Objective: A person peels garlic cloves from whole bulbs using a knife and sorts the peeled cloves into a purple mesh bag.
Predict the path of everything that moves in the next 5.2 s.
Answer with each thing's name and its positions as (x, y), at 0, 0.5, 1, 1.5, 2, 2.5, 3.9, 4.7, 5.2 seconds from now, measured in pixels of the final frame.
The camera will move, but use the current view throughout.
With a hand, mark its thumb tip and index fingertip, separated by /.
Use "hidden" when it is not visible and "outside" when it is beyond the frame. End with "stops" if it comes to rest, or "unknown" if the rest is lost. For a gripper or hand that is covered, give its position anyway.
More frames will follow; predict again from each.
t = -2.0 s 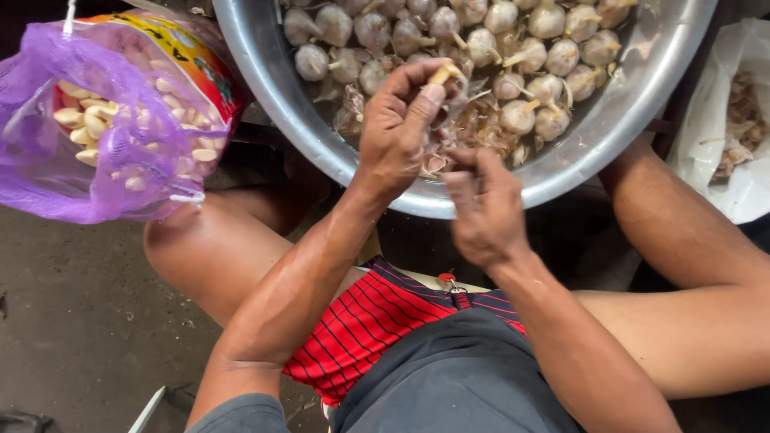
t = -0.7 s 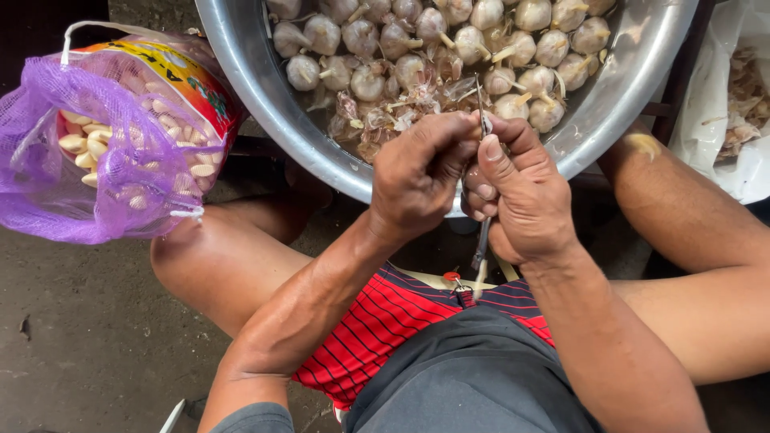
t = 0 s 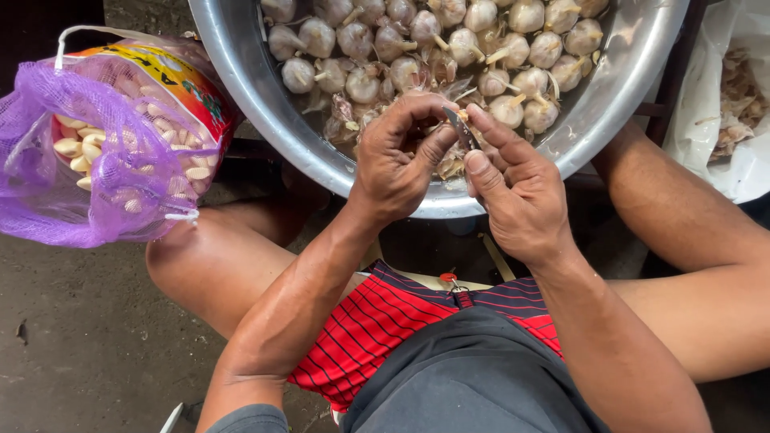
metal kitchen knife: (479, 174) (475, 180) (494, 177) (501, 170) (529, 149) (527, 150) (530, 164) (521, 161) (541, 163)
garlic clove: (457, 117) (458, 124) (472, 118) (468, 120) (479, 130) (472, 136) (484, 150) (480, 146) (487, 144)
left hand: (454, 129)/(454, 112) (452, 134)/(456, 123) (466, 131)/(469, 114) (463, 148)/(455, 120) (466, 136)/(469, 136) (465, 155)/(475, 136) (468, 150)/(466, 150) (470, 141)/(457, 148) (442, 120)/(459, 103)
right hand: (471, 155)/(470, 111) (470, 160)/(468, 127) (495, 137)/(491, 121) (503, 130)/(494, 112) (484, 136)/(490, 126) (471, 144)/(475, 130) (489, 157)/(502, 134) (482, 159)/(482, 129) (480, 160)/(499, 143)

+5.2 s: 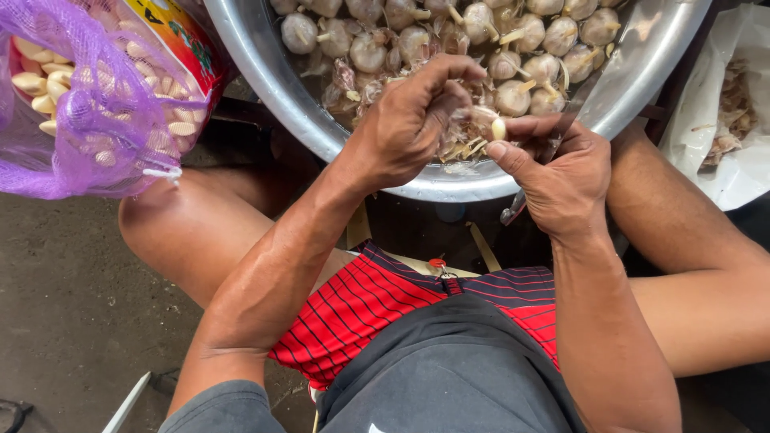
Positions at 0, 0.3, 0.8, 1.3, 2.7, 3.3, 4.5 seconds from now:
metal kitchen knife: (551, 153) (553, 156) (556, 144) (530, 114) (532, 149) (533, 152) (543, 159)
garlic clove: (498, 129) (497, 138) (503, 126) (467, 114) hidden hidden hidden
slender garlic clove: hidden hidden hidden hidden (489, 119) (489, 128) (496, 137)
left hand: (458, 96)/(478, 80) (491, 135)/(490, 132) (479, 126)/(478, 128) (445, 125)/(436, 118) (484, 148)/(486, 132) (474, 132)/(474, 132) (482, 136)/(480, 134)
right hand: (489, 145)/(510, 129) (495, 155)/(507, 133) (509, 135)/(516, 105) (471, 117)/(473, 100) (495, 132)/(499, 127) (493, 133)/(491, 127) (492, 146)/(494, 127)

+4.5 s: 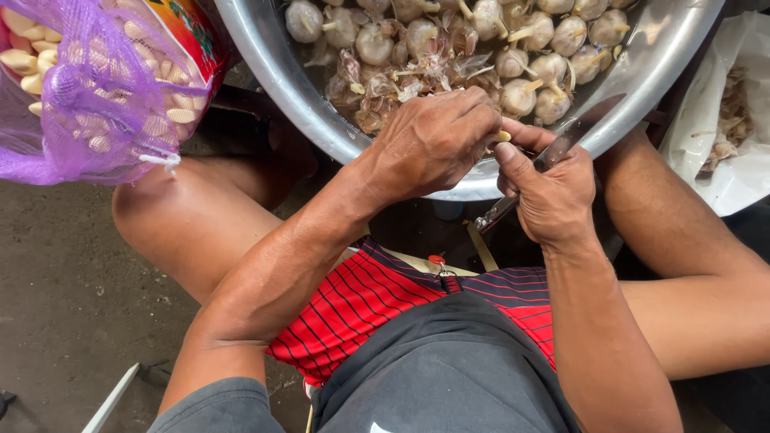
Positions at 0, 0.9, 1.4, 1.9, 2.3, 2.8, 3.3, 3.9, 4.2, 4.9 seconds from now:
metal kitchen knife: (547, 160) (561, 156) (575, 154) (563, 160) (560, 153) (566, 155) (574, 152) (570, 152) (563, 152) (585, 171)
slender garlic clove: (502, 136) (507, 133) (513, 133) (502, 137) (505, 136) (505, 139) (514, 134) (514, 135) (504, 140) (532, 151)
left hand: (489, 134)/(487, 132) (509, 145)/(490, 129) (492, 116)/(500, 124) (485, 131)/(485, 134) (496, 130)/(492, 137) (482, 133)/(483, 138) (469, 120)/(468, 125) (498, 134)/(495, 141) (495, 136)/(490, 139) (406, 68)/(423, 78)
right hand: (497, 145)/(499, 125) (514, 135)/(516, 120) (522, 136)/(526, 121) (509, 136)/(517, 121) (509, 136)/(512, 119) (513, 143)/(516, 129) (521, 139)/(537, 117) (514, 131)/(533, 114) (506, 136)/(522, 117) (539, 153)/(557, 131)

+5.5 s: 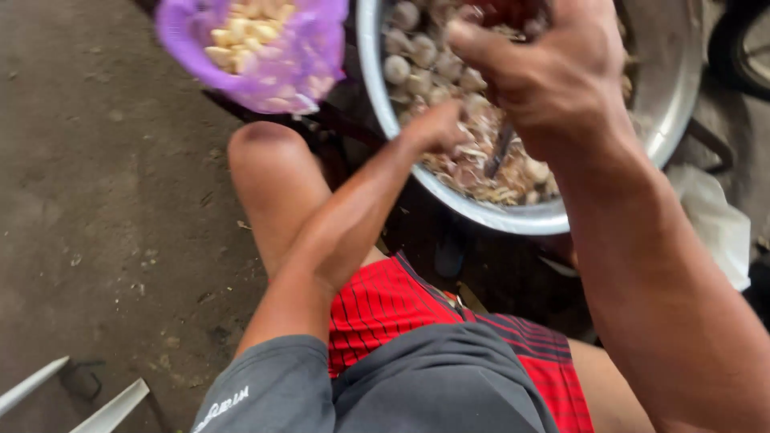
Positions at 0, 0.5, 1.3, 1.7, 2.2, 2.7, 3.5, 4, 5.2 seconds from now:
metal kitchen knife: (529, 84) (523, 31) (536, 145) (548, 155) (533, 166) (526, 170) (522, 166) (517, 175) (514, 176)
brownish garlic clove: hidden (463, 105) (515, 124) (513, 136) (510, 103) (516, 106) (516, 109) (518, 108) (522, 126)
left hand: (466, 139)/(465, 121) (463, 123)/(463, 101) (515, 123)/(512, 120) (479, 109)/(494, 108) (513, 105)/(520, 90) (522, 107)/(527, 97) (522, 111)/(526, 102) (519, 116)/(524, 94) (529, 126)/(536, 106)
right hand: (448, 27)/(488, 21) (463, 7)/(468, 16) (518, 132)/(509, 128) (515, 148)/(527, 139) (543, 135)/(527, 115) (523, 150)/(519, 126) (521, 150)/(522, 133) (526, 139)/(530, 129) (530, 133)/(526, 137)

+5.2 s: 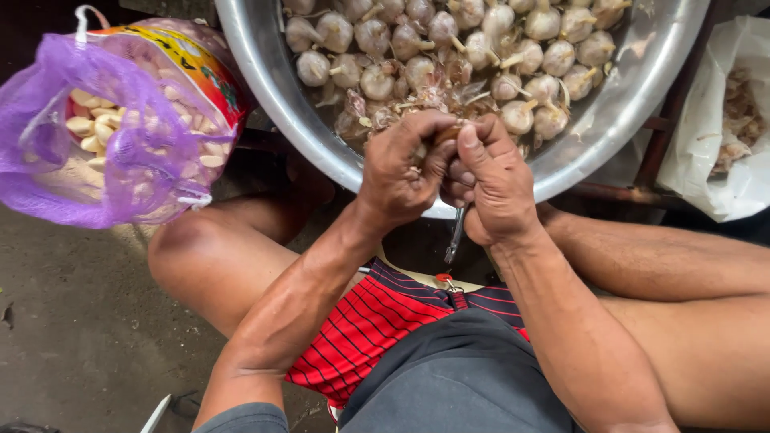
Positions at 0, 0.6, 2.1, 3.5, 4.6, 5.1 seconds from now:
metal kitchen knife: (466, 186) (507, 168) (522, 169) (520, 172) (522, 172) (534, 171)
brownish garlic clove: (452, 132) (464, 140) (471, 158) (479, 155) (478, 157) (484, 152)
left hand: (455, 139)/(455, 114) (465, 146)/(458, 131) (472, 164)/(478, 144) (445, 129)/(450, 131) (466, 151)/(473, 157) (475, 147)/(475, 152)
right hand: (469, 131)/(468, 134) (471, 150)/(475, 131) (485, 164)/(486, 148) (481, 166)/(492, 148) (486, 157)/(484, 150) (496, 149)/(495, 144)

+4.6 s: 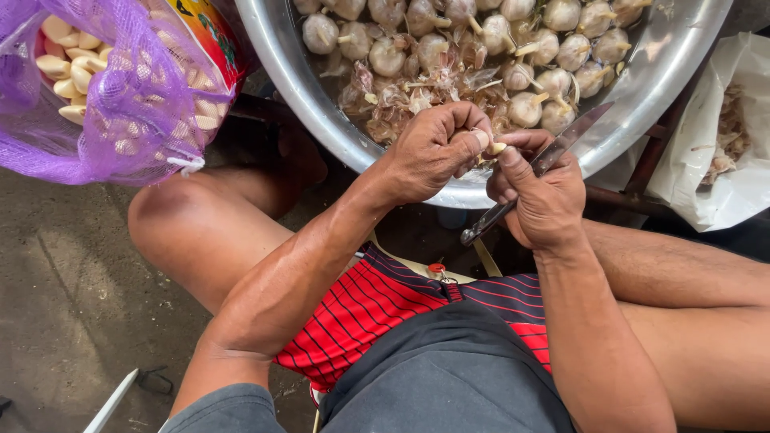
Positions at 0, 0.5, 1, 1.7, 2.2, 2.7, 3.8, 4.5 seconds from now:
metal kitchen knife: (538, 168) (549, 168) (554, 164) (421, 71) (483, 73) (519, 157) (523, 163) (521, 166)
brownish garlic clove: (496, 148) (504, 144) (506, 143) (327, 79) hidden hidden hidden hidden
pale garlic clove: hidden hidden hidden hidden (405, 93) (485, 124) (486, 149) (491, 141)
left hand: (486, 141)/(492, 147) (500, 135)/(499, 141) (488, 125)/(489, 134) (445, 153)/(420, 132) (431, 97)/(428, 74) (476, 89)/(475, 113) (478, 132)/(494, 128) (482, 132)/(494, 128)
right hand: (502, 149)/(501, 141) (513, 142)/(511, 137) (509, 148)/(514, 127) (320, 80)/(335, 56) (426, 47)/(433, 41) (496, 119)/(501, 130) (496, 142)/(497, 134) (500, 141)/(498, 134)

